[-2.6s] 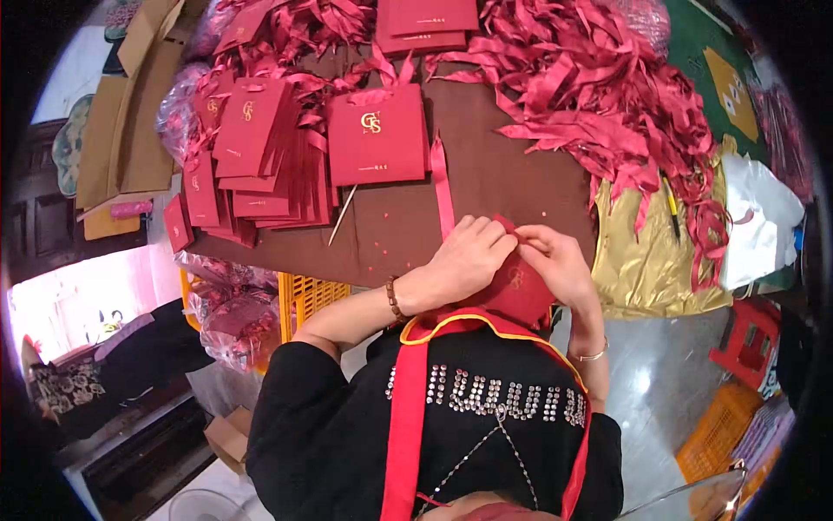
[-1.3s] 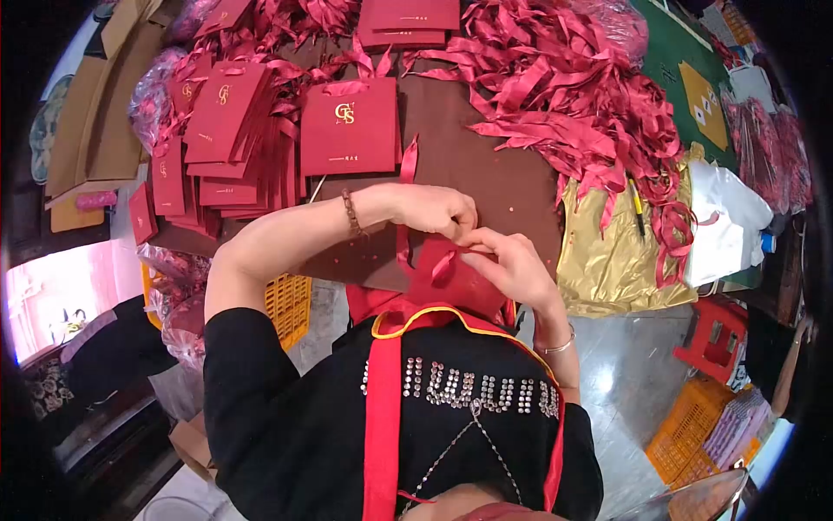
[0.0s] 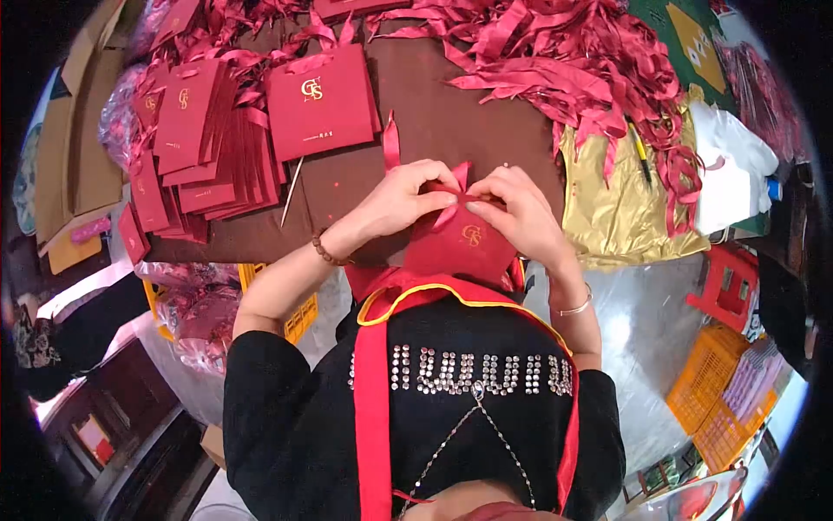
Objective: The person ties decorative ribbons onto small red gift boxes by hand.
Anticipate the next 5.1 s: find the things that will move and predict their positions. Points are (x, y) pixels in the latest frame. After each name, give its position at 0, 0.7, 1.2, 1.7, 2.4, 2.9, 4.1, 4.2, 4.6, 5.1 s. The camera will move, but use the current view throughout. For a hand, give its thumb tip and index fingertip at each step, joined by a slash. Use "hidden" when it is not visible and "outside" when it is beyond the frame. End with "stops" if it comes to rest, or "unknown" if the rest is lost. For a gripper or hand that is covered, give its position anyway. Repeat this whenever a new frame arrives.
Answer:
red paper gift bag with gold logo: (465, 244) (452, 234) (459, 226) (451, 229) (472, 237) (480, 241) (484, 241) (487, 243) (486, 243) (470, 249)
red satin ribbon: (445, 212) (372, 159) (373, 207) (394, 198) (415, 200) (414, 205) (414, 201) (416, 201) (414, 203) (472, 225)
left hand: (452, 202)/(451, 194) (413, 232)/(426, 162) (302, 241)/(322, 222) (339, 151)/(355, 138) (467, 221)/(468, 210) (482, 210)/(482, 206) (481, 215)/(478, 216) (482, 219)/(481, 219) (473, 225)/(475, 224) (478, 193)/(473, 189)
right hand: (476, 211)/(474, 199) (506, 228)/(514, 217) (509, 214)/(515, 211) (505, 216)/(501, 202) (507, 209)/(502, 206) (507, 211)/(502, 208) (501, 221)/(500, 213) (503, 223)/(501, 218) (502, 217)/(502, 212) (488, 231)/(491, 216)

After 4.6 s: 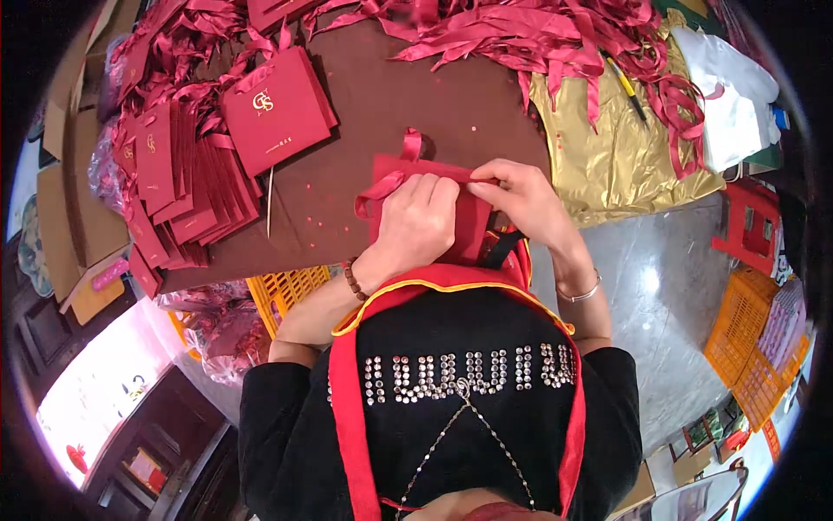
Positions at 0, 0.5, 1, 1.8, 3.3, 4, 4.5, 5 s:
red paper gift bag with gold logo: (462, 218) (442, 227) (407, 230) (410, 229) (454, 170) (448, 169) (427, 156) (421, 176)
red satin ribbon: (375, 190) (435, 201) (376, 237) (397, 234) (433, 86) (425, 93) (403, 82) (391, 93)
red satin ribbon: hidden hidden hidden hidden (436, 52) (436, 43) (422, 44) (399, 59)
left hand: (444, 200)/(444, 199) (434, 166)/(429, 163) (433, 192)/(415, 196) (444, 178)/(441, 177) (404, 177)/(387, 151) (391, 58)/(393, 56) (344, 62)/(376, 39) (340, 34)/(349, 31)
right hand: (475, 185)/(476, 181) (460, 204)/(463, 187) (440, 212)/(458, 190) (454, 203)/(456, 190) (535, 133)/(549, 111) (504, 136)/(503, 126) (455, 135)/(461, 103) (434, 162)/(437, 117)

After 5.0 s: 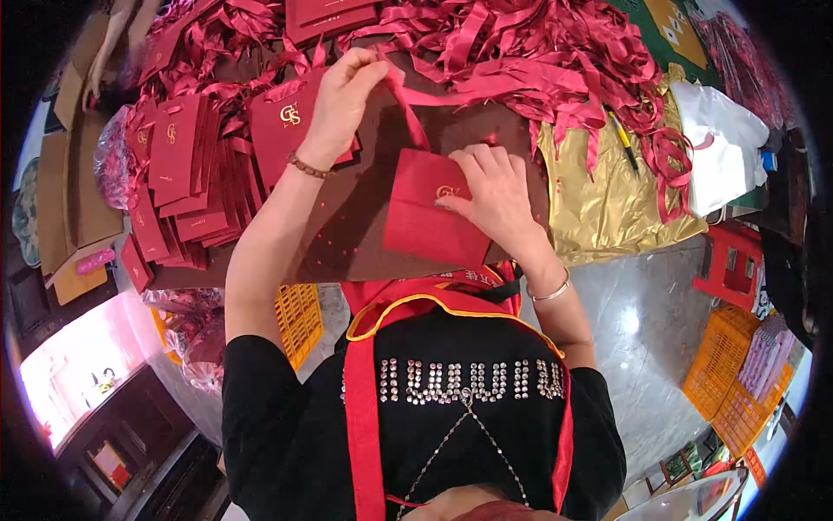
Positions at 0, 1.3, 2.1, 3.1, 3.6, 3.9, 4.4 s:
red paper gift bag with gold logo: (435, 208) (430, 236) (439, 244) (450, 254) (428, 260) (430, 259) (440, 243)
red satin ribbon: (416, 128) (430, 140) (437, 145) (447, 151) (441, 160) (473, 193) (442, 176)
red satin ribbon: (436, 99) hidden (318, 245) (330, 245) (334, 246) (338, 244) (392, 234)
left hand: (384, 65)/(391, 64) (379, 216)/(381, 201) (415, 205)/(415, 198) (430, 217)/(438, 204) (415, 216)/(409, 211) (430, 215)/(420, 214) (412, 155)/(414, 142)
right hand: (448, 196)/(456, 156) (440, 206)/(443, 190) (448, 206)/(439, 199) (455, 214)/(442, 195) (434, 234)/(437, 222) (443, 238)/(437, 225) (453, 215)/(451, 195)

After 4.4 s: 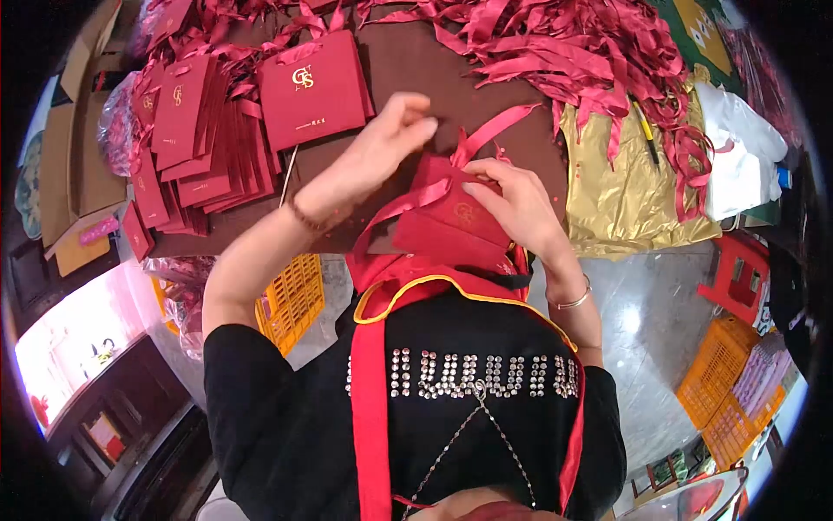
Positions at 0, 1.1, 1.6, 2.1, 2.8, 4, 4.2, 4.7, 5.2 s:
red paper gift bag with gold logo: (454, 218) (442, 208) (446, 219) (447, 219) (468, 226) (480, 224) (482, 226) (481, 225) (461, 242)
red satin ribbon: (461, 147) (441, 134) (442, 141) (449, 141) (496, 161) (484, 163) (484, 166) (484, 170) (477, 170)
red satin ribbon: (404, 204) (383, 196) (389, 177) (389, 160) (477, 126) (410, 189) (407, 190) (406, 185) (474, 129)
left hand: (430, 123)/(432, 111) (340, 234)/(355, 189) (335, 178)/(333, 154) (306, 110)/(317, 108) (471, 212)/(466, 203) (476, 207)/(467, 212) (475, 207)/(466, 212) (473, 212)/(469, 215) (469, 183)/(457, 174)
right hand: (470, 188)/(469, 168) (496, 196)/(500, 180) (495, 203)/(500, 186) (498, 204)/(505, 192) (496, 203)/(500, 192) (497, 203)/(496, 192) (496, 206)/(495, 194) (498, 211)/(497, 199) (484, 218)/(488, 205)

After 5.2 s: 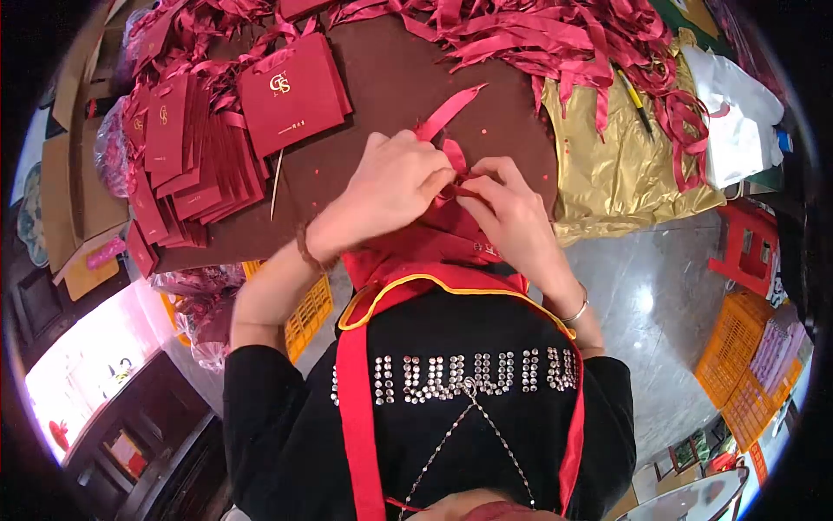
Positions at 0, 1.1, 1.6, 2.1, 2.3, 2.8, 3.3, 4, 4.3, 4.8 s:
red paper gift bag with gold logo: (445, 228) (415, 219) (415, 216) (411, 207) (423, 200) (442, 216) (422, 218) (414, 192) (364, 148) (273, 91)
red satin ribbon: (454, 154) (443, 156) (426, 109) (423, 113) (424, 108) (424, 104) (430, 108) (418, 100) (382, 81) hidden
red satin ribbon: (446, 112) (487, 150) (429, 188) (428, 179) (432, 166) (486, 143) (428, 194) (425, 155) (372, 100) (256, 53)
left hand: (447, 167)/(435, 159) (513, 64)/(521, 69) (407, 140)/(397, 146) (371, 106)/(369, 120) (376, 104)/(376, 117) (428, 196)/(436, 186) (406, 144)/(389, 151) (373, 212)/(366, 152) (294, 170)/(290, 135) (305, 83)/(295, 47)
right hand: (466, 202)/(469, 188) (457, 203)/(460, 188) (457, 206)/(460, 194) (458, 205)/(459, 192) (463, 193)/(466, 175) (463, 196)/(466, 167) (459, 200)/(460, 176) (465, 186)/(471, 157) (460, 151)/(470, 119) (457, 177)/(453, 161)

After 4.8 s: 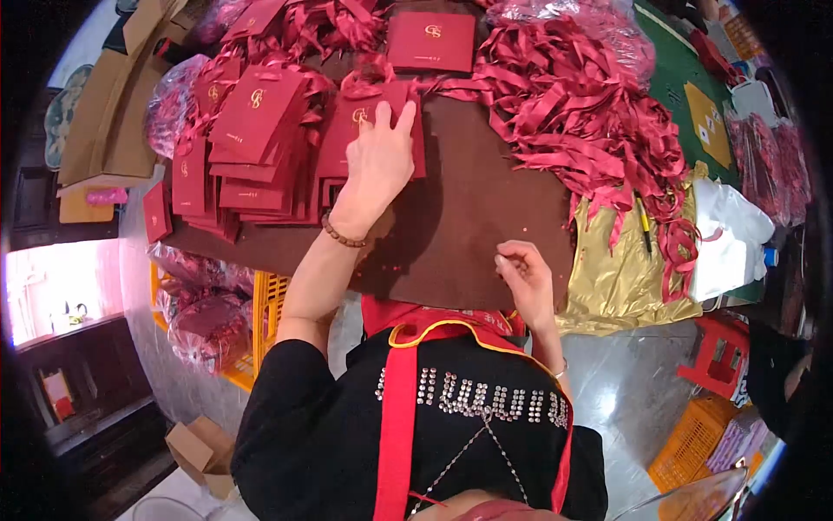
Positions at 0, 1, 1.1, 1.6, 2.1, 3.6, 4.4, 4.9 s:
red paper gift bag with gold logo: (432, 40) (506, 38) (529, 165) (510, 265) (501, 295) (502, 298) stops
red satin ribbon: hidden hidden hidden hidden hidden (450, 178) (470, 203) (472, 202)
left hand: (403, 140)/(408, 104) (500, 93)/(517, 55) (516, 223)/(541, 192) (499, 230)/(511, 208) (500, 265)/(501, 252) (460, 249)/(473, 241) (487, 275)/(494, 265) (498, 284)/(499, 277)
right hand: (499, 261)/(500, 248) (524, 252)/(516, 243) (563, 232)/(547, 213) (544, 260)/(558, 230) (534, 287)/(549, 261) (521, 272)/(522, 260) (519, 274)/(520, 264) unknown

